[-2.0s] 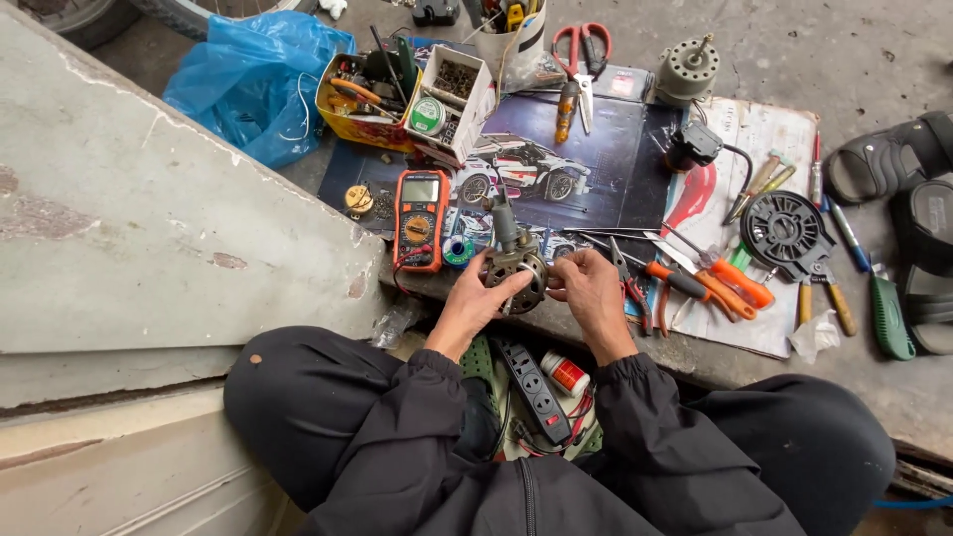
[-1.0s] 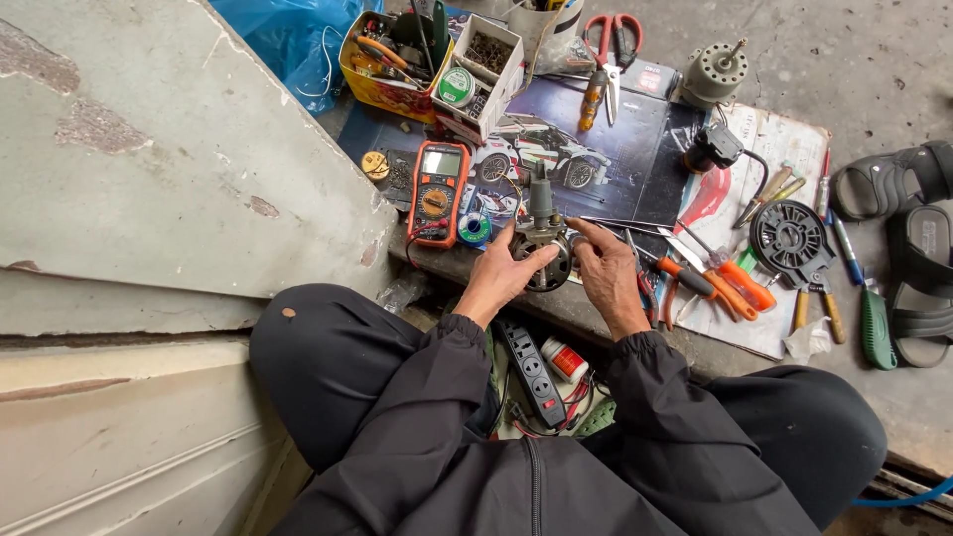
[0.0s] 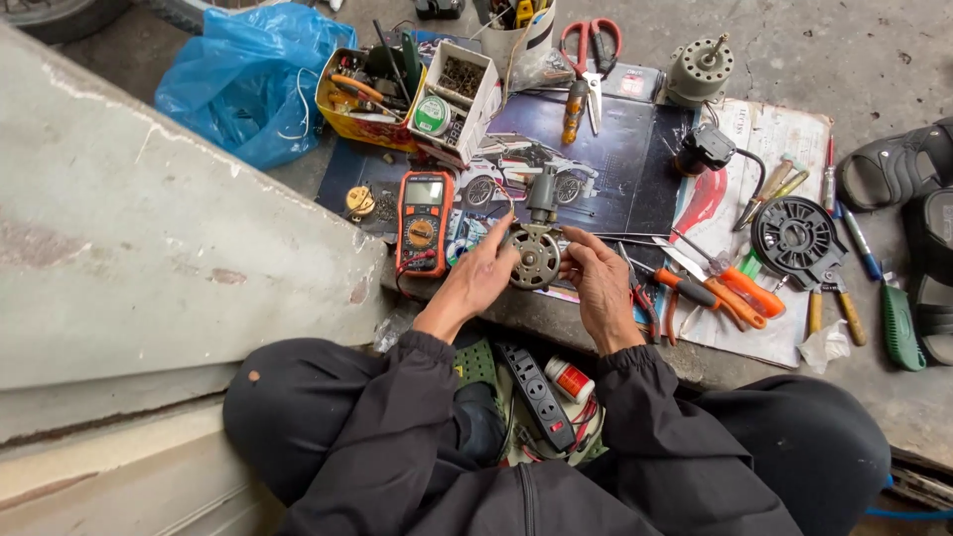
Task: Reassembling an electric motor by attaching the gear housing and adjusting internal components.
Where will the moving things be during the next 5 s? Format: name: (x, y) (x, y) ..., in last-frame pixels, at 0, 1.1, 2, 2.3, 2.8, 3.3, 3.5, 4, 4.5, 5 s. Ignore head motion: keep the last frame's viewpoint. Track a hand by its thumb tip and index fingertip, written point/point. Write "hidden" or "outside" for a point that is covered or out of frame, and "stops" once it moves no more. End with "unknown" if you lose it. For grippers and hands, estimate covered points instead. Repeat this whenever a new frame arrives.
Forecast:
electric motor with gear housing: (533, 252) (549, 232) (546, 221) (542, 224) (536, 226) (538, 230) (537, 233) stops
red-handled needle-nose pliers: (640, 295) (640, 295) (640, 295) (631, 257) (654, 266) (577, 251) (581, 236) (575, 252) (585, 250) (672, 226)
left hand: (520, 250)/(506, 214) (562, 277)/(558, 197) (573, 258)/(537, 185) (569, 256)/(530, 191) (562, 257)/(524, 191) (562, 260)/(528, 191) (560, 262)/(526, 193) stops
right hand: (571, 246)/(566, 227) (581, 227)/(571, 210) (584, 239)/(581, 222) (621, 256)/(630, 246) (651, 273)/(649, 269) (571, 271)/(582, 271) (568, 250)/(575, 239) (567, 269)/(577, 278) (585, 279)/(584, 279) (663, 252)/(692, 234)

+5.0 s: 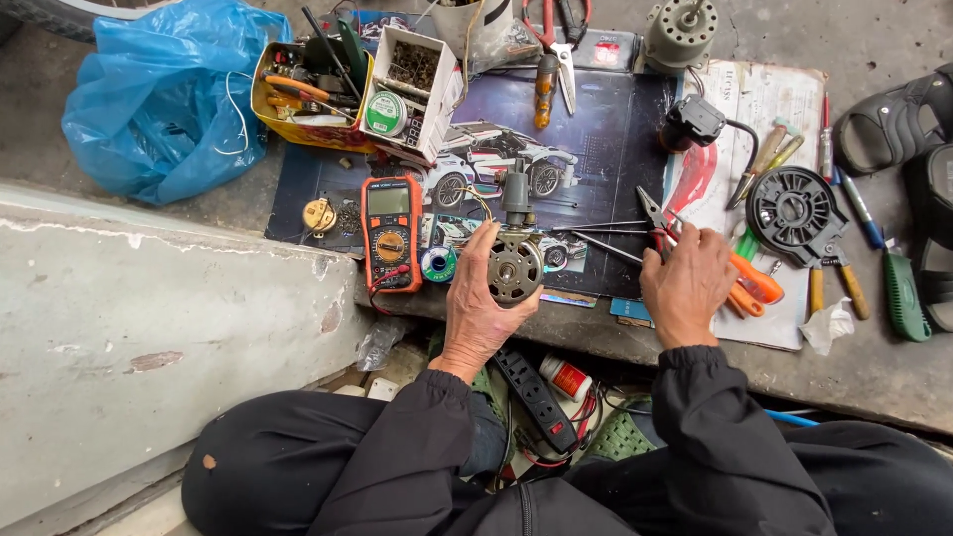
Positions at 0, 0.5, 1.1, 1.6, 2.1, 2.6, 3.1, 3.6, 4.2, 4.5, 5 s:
electric motor with gear housing: (512, 264) (512, 267) (514, 266) (517, 266) (517, 267) (518, 267) (516, 268) (511, 263) (512, 259) (508, 254) (497, 240)
left hand: (541, 289)/(499, 222) (539, 292)/(496, 227) (538, 293)/(498, 228) (541, 294)/(499, 229) (541, 293)/(499, 230) (541, 293)/(500, 230) (539, 294)/(501, 228) (534, 293)/(493, 216) (536, 291)/(507, 219) (528, 285)/(496, 211) (525, 266)/(469, 211)
right hand: (651, 255)/(682, 233) (549, 272)/(554, 261) (553, 242)/(558, 237) (544, 246)/(552, 238) (546, 252)/(553, 243) (543, 249)/(551, 241) (537, 246)/(546, 242) (533, 245)/(541, 237) (533, 242)/(538, 237) (544, 238)/(543, 229) (581, 205)/(591, 199)

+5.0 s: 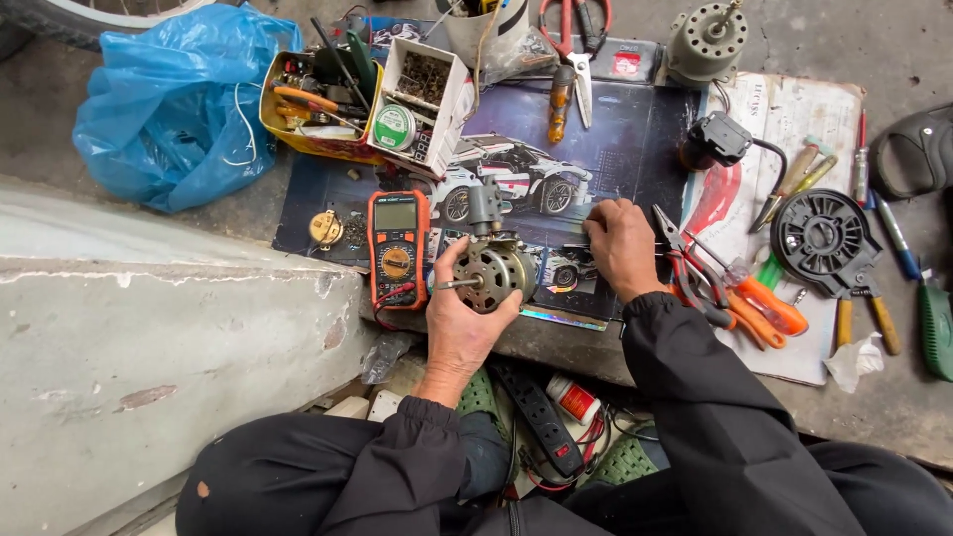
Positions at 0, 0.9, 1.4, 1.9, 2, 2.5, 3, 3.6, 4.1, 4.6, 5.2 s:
electric motor with gear housing: (493, 271) (494, 295) (497, 287) (493, 277) (496, 275) (499, 276) (496, 279) (500, 278) stops
left hand: (521, 299)/(465, 240) (491, 312)/(469, 297) (498, 291)/(484, 272) (507, 294)/(497, 266) (514, 300)/(499, 265) stops
right hand: (584, 228)/(594, 222) (513, 282)/(510, 277) (507, 264)/(512, 259) (502, 257)/(510, 258) (504, 255)/(511, 258) (516, 254)/(516, 253) (501, 263)/(499, 255) (507, 258)/(509, 259) stops

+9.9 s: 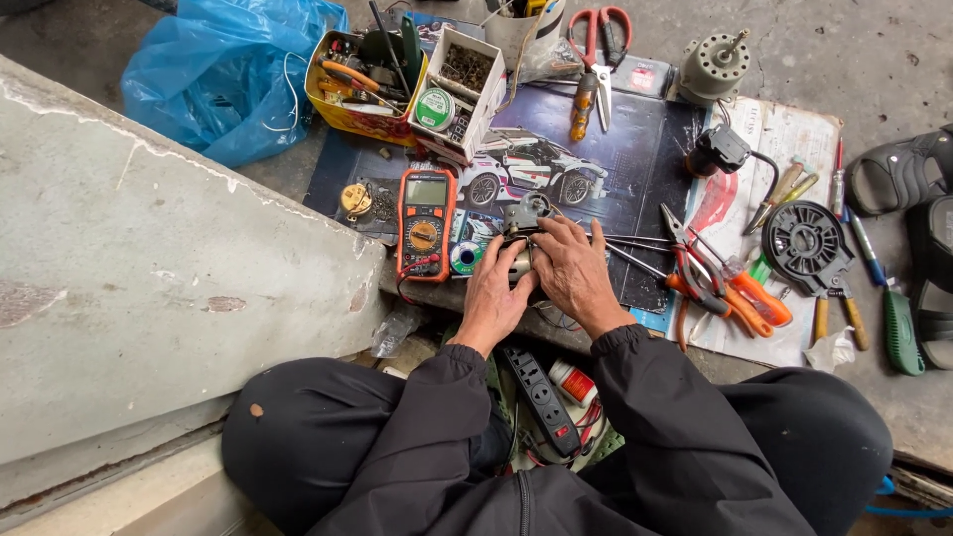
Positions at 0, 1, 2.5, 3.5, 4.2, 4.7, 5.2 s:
electric motor with gear housing: (523, 255) (541, 268) (586, 231) (588, 235) stops
orange-handled screwdriver: (744, 284) (744, 284) (745, 280) (631, 346) (634, 338) (650, 316) (646, 324)
left hand: (535, 275)/(524, 243) (543, 307)/(522, 245) (561, 242)/(562, 245) (570, 250)/(562, 254) (572, 255)/(564, 262) stops
right hand: (537, 254)/(532, 241) (589, 259)/(590, 249) (713, 324)/(735, 281) (617, 360)/(637, 333) (623, 354)/(636, 327) (655, 331)/(654, 306) (641, 342)/(649, 312)

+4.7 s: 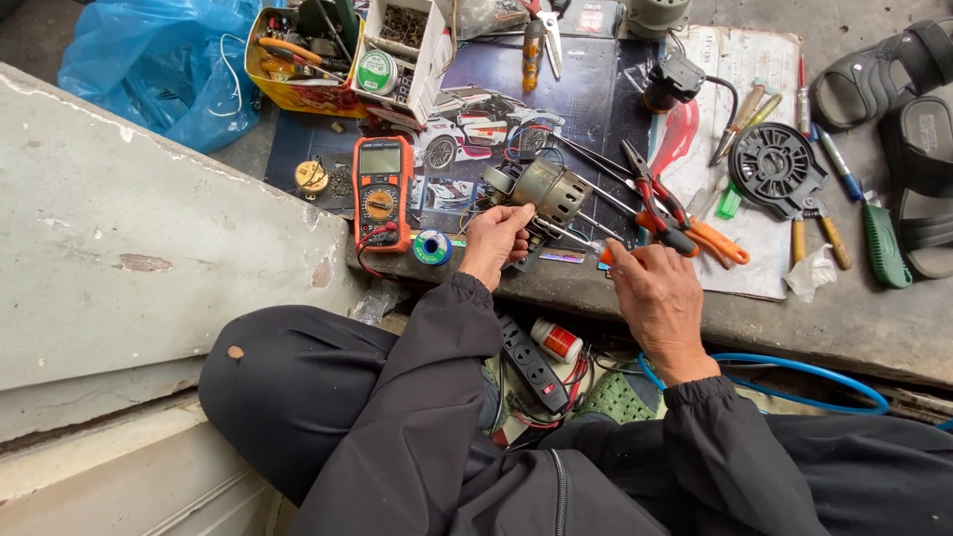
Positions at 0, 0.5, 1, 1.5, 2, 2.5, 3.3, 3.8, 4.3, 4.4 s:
orange-handled screwdriver: (608, 253) (606, 263) (604, 264) (601, 262) (595, 259) (599, 255) (600, 273) (603, 259) stops
right hand: (617, 270)/(611, 243) (606, 284)/(610, 252) (603, 284)/(608, 253) (597, 279)/(603, 253) (586, 277)/(606, 267) (577, 267)/(601, 253) (560, 231)/(576, 256) (555, 242)/(569, 247) stops

